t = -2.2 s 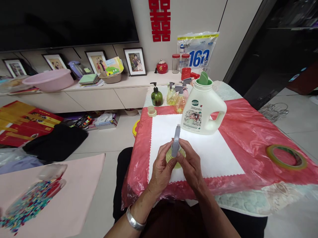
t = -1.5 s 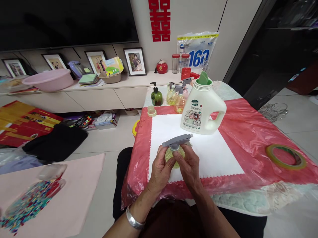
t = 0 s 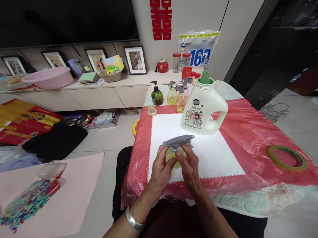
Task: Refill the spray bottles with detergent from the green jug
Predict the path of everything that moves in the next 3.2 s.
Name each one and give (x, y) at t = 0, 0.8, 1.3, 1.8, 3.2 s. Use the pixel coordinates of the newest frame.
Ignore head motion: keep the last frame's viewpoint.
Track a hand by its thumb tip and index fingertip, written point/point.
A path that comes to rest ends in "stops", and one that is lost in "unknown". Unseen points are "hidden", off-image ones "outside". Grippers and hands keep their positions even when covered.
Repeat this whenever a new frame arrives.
left hand: (175, 157)/(173, 145) (175, 157)/(171, 144) (175, 157)/(171, 143) (174, 157)/(170, 143) (178, 167)/(170, 146)
right hand: (177, 150)/(174, 146) (174, 151)/(173, 147) (173, 152)/(174, 144) (175, 152)/(175, 142) (170, 165)/(173, 146)

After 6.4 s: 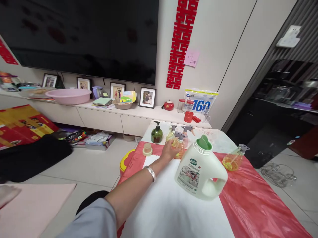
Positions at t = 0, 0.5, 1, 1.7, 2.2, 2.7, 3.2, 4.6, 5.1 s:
yellow ribbed spray bottle: (178, 149) (177, 147) (157, 208) (154, 221) (154, 219) stops
grey spray head with pale trigger: (179, 136) (179, 134) (160, 185) (156, 203) (153, 206) (157, 208) (160, 206) (162, 200) (163, 197)
left hand: (180, 149)/(175, 142) (183, 153)/(177, 141) (157, 220)/(156, 190) (167, 223)/(164, 205) unknown

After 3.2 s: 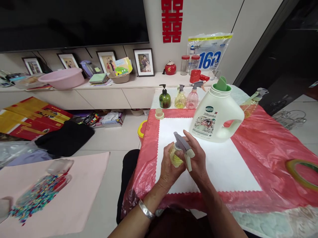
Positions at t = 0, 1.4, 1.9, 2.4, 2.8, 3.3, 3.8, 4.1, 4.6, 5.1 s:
yellow ribbed spray bottle: (176, 157) (177, 156) (177, 156) (177, 154) (179, 155) (180, 156) (187, 163) (185, 162) (177, 155) (178, 154)
grey spray head with pale trigger: (183, 144) (184, 141) (184, 140) (187, 138) (224, 109) (174, 106) (169, 121) stops
left hand: (187, 159)/(175, 143) (186, 159)/(173, 144) (186, 159)/(173, 143) (184, 161)/(173, 144) (185, 162)/(173, 144) (186, 164)/(175, 145) (190, 172)/(181, 150) (189, 172)/(180, 150) (183, 160)/(170, 145) (183, 162)/(172, 144)
right hand: (177, 151)/(184, 133) (179, 150)/(184, 133) (180, 149)/(183, 131) (181, 147)/(185, 127) (202, 121)/(203, 110) (168, 111)/(172, 113) (166, 122)/(169, 125) (170, 125)/(173, 127) (248, 119)/(258, 108) (227, 120)/(231, 121)

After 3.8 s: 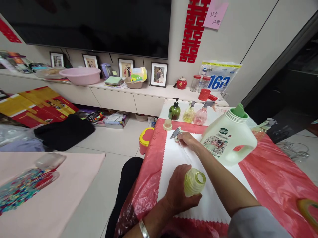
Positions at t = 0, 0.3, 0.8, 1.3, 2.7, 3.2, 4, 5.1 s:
yellow ribbed spray bottle: (194, 182) (192, 182) (184, 172) (185, 171) (187, 170) stops
pale green detergent jug: (229, 139) (229, 139) (229, 139) (226, 139) (256, 188) (251, 186) (241, 183) (241, 181)
left hand: (196, 194)/(190, 168) (195, 193)/(189, 168) (189, 178)/(178, 159) (189, 181)/(180, 159) (192, 180)/(181, 160) stops
right hand: (174, 134)/(175, 138) (178, 138)/(181, 140) (261, 147)/(270, 138) (237, 144)/(241, 145) (297, 184)/(285, 167) (285, 185)/(276, 164) (282, 174)/(273, 161) (282, 171)/(270, 156)

